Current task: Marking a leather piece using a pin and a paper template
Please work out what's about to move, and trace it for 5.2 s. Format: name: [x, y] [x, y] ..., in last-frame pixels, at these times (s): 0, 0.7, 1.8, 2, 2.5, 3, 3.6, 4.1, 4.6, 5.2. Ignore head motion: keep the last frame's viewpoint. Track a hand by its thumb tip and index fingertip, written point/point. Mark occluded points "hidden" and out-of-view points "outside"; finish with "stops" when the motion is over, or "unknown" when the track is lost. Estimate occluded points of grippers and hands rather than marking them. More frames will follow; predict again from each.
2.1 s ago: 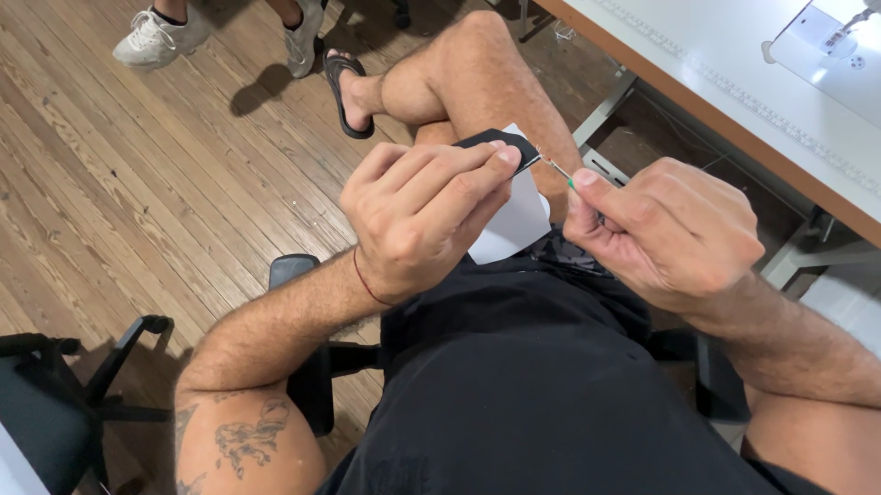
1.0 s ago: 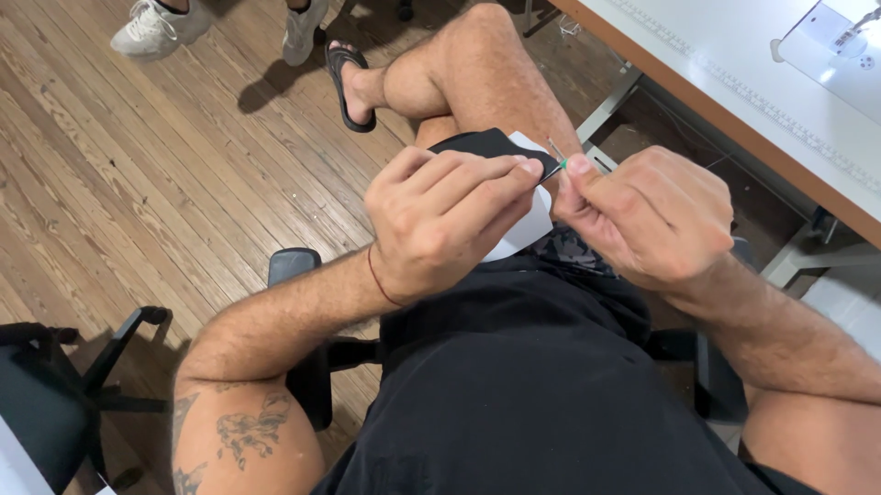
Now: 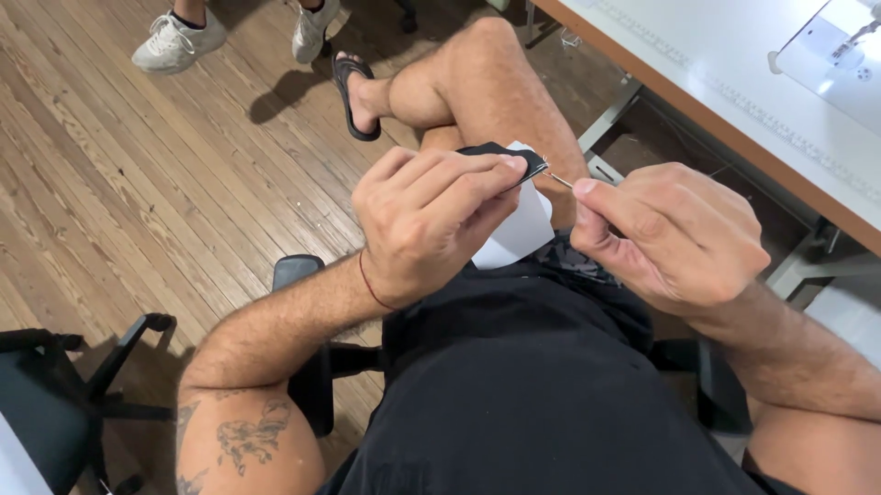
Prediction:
left hand: [524, 170]/[516, 168] [529, 175]/[523, 171] [530, 176]/[522, 174] [533, 175]/[521, 177] [525, 170]/[516, 177] [524, 180]/[522, 176] [525, 182]/[523, 181] [512, 177]/[523, 182] [528, 182]/[517, 191] [521, 179]/[513, 188]
right hand: [580, 188]/[583, 179] [591, 188]/[589, 182] [570, 195]/[578, 186] [569, 184]/[575, 185] [586, 182]/[594, 189] [576, 190]/[579, 186] [579, 190]/[581, 194] [572, 195]/[578, 191] [585, 177]/[589, 189] [570, 193]/[573, 198]

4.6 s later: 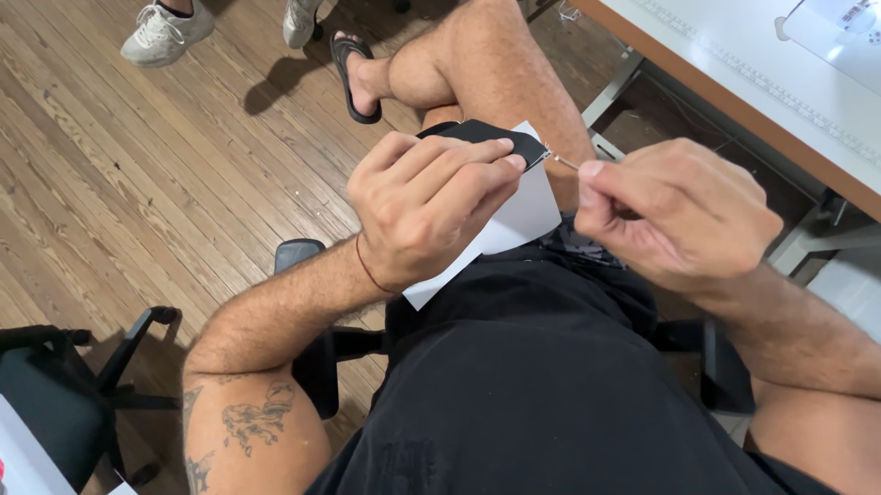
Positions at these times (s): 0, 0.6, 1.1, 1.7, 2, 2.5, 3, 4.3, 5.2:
black leather piece joined to white template sheet: [520, 201] [518, 199] [521, 201] [511, 196] [513, 193] [512, 204] [499, 199] [517, 180] [497, 180]
green-handled pin tool: [575, 168] [561, 177] [559, 172] [620, 75] [591, 82] [584, 116] [560, 128] hidden [565, 134]
left hand: [522, 159]/[511, 169] [515, 157]/[508, 166] [518, 160]/[510, 167] [518, 134]/[504, 148] [520, 134]/[506, 140] [532, 151]/[531, 157] [511, 140]/[509, 148] [543, 179]/[530, 153] [460, 117]/[447, 130]
right hand: [583, 153]/[587, 165] [567, 170]/[570, 175] [564, 174]/[567, 173] [628, 74]/[633, 74] [554, 134]/[575, 60] [542, 139]/[557, 106] [531, 142]/[541, 120] [590, 139]/[599, 153] [606, 123]/[595, 136]

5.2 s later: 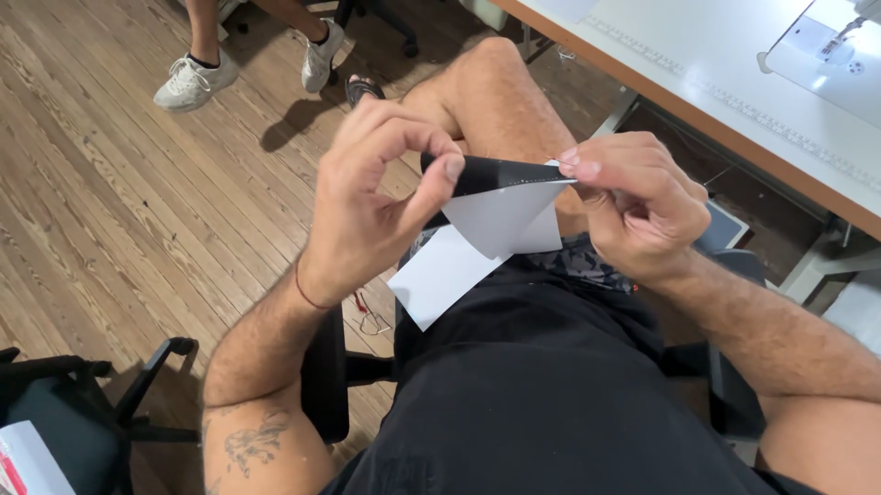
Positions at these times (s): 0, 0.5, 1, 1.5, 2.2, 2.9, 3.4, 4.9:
black leather piece joined to white template sheet: [496, 209] [509, 221] [490, 204] [505, 218] [494, 206] [504, 204] [465, 199] [421, 185]
green-handled pin tool: [556, 166] [538, 171] hidden hidden [554, 140] [558, 124] [516, 92] [540, 91]
left hand: [458, 153]/[447, 165] [502, 187]/[495, 195] [435, 135]/[433, 140] [489, 177]/[486, 184] [455, 156]/[456, 178] [500, 177]/[497, 189] [445, 176]/[433, 218] [407, 174]/[404, 198]
right hand: [593, 156]/[582, 168] [563, 163]/[556, 178] [572, 154]/[574, 158] [551, 164]/[542, 176] [561, 148]/[569, 145] [575, 143]/[584, 136] [515, 94]/[538, 87] [489, 65]/[494, 67]

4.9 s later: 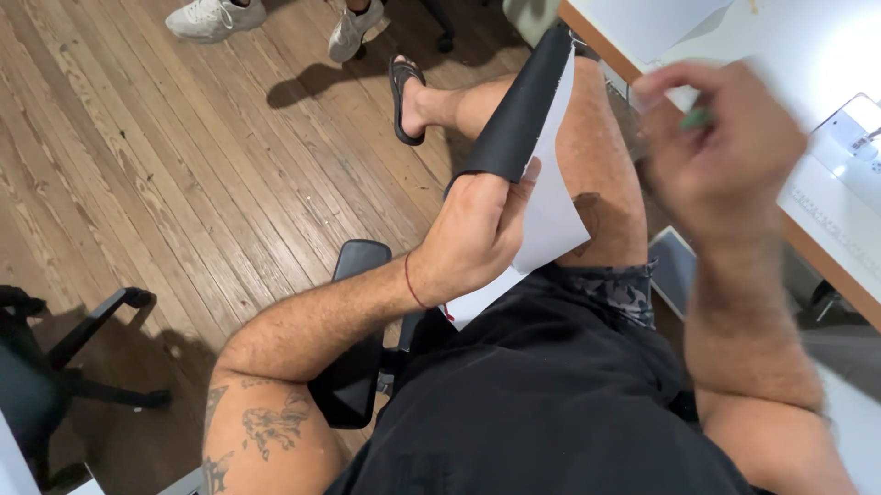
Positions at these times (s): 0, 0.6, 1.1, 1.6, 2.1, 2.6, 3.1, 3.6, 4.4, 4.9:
black leather piece joined to white template sheet: [541, 186] [544, 153] [527, 158] [526, 159] [523, 184] [523, 190] [513, 181] [543, 191] [559, 190] [541, 187]
green-handled pin tool: [692, 120] [562, 180] [531, 200] [524, 190] hidden hidden hidden hidden hidden hidden
left hand: [533, 172]/[513, 194] [542, 185]/[504, 219] [512, 181]/[514, 219] [508, 183]/[518, 220] [518, 187]/[490, 216] [518, 191]/[489, 215] [506, 194]/[494, 204] [540, 190]/[521, 201] [564, 161]/[574, 129] [540, 150]/[537, 144]
right hand: [646, 82]/[648, 85] [551, 187]/[559, 175] [521, 207]/[532, 199] [512, 196]/[526, 192] [616, 145]/[601, 145] [602, 96]/[595, 122] [522, 179]/[528, 171] [602, 162]/[605, 163] [742, 121]/[730, 77] [706, 108]/[711, 100]

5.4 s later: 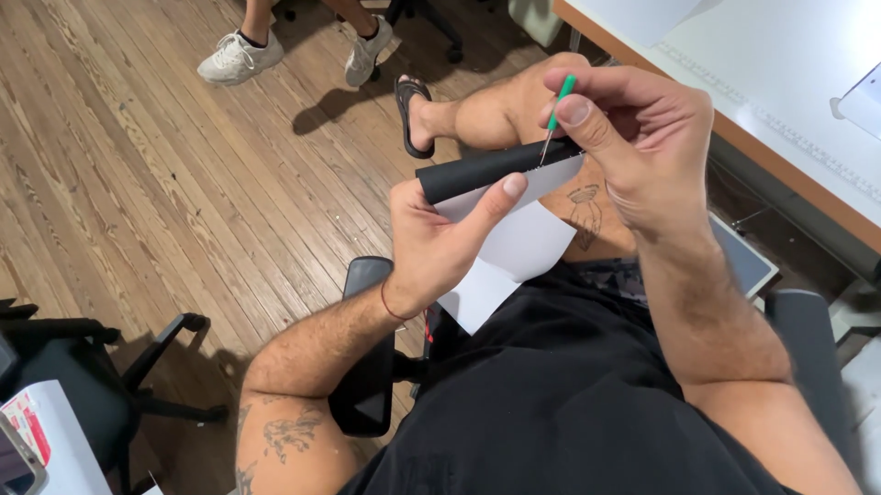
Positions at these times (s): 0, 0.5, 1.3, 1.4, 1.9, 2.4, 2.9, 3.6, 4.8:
green-handled pin tool: [556, 113] [559, 127] [560, 136] [587, 122] [604, 186] [571, 185] [586, 170] [572, 182] [562, 191]
left hand: [513, 183]/[513, 167] [512, 185]/[511, 170] [518, 181]/[520, 175] [516, 183]/[515, 176] [510, 177]/[513, 177] [514, 175]/[519, 159] [513, 170]/[515, 159] [506, 167]/[508, 162] [509, 165]/[508, 144]
right hand: [557, 101]/[554, 85] [568, 114]/[555, 89] [563, 123]/[546, 101] [587, 116]/[573, 97] [557, 140]/[556, 139] [536, 143]/[545, 151] [555, 152]/[557, 159] [538, 139]/[544, 152] [529, 162]/[523, 158]

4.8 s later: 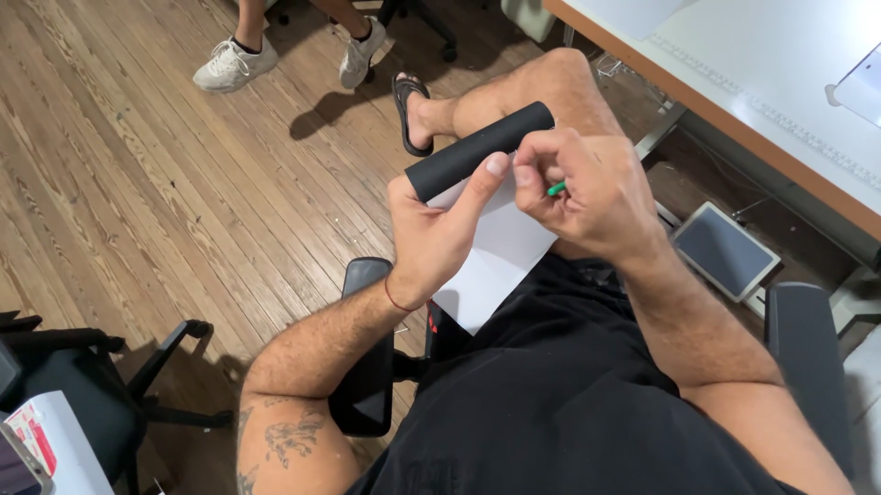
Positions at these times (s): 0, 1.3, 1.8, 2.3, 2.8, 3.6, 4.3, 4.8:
black leather piece joined to white template sheet: [500, 203] [505, 186] [496, 183] [491, 181] [500, 222] [454, 202] [480, 205] [501, 230]
green-handled pin tool: [556, 188] [575, 157] [609, 145] [588, 155] [539, 189] [509, 198] [522, 202] [564, 181]
left hand: [501, 164]/[499, 143] [482, 142]/[486, 140] [364, 98]/[380, 100] [326, 89]/[287, 39] [518, 159]/[517, 161] [442, 169]/[442, 150] [479, 170]/[477, 163] [517, 179]/[543, 135]
right hand: [522, 161]/[516, 157] [528, 140]/[529, 172] [559, 124]/[564, 168] [532, 146]/[532, 170] [498, 169]/[544, 202] [467, 180]/[497, 201] [479, 183]/[487, 193] [519, 190]/[524, 203]

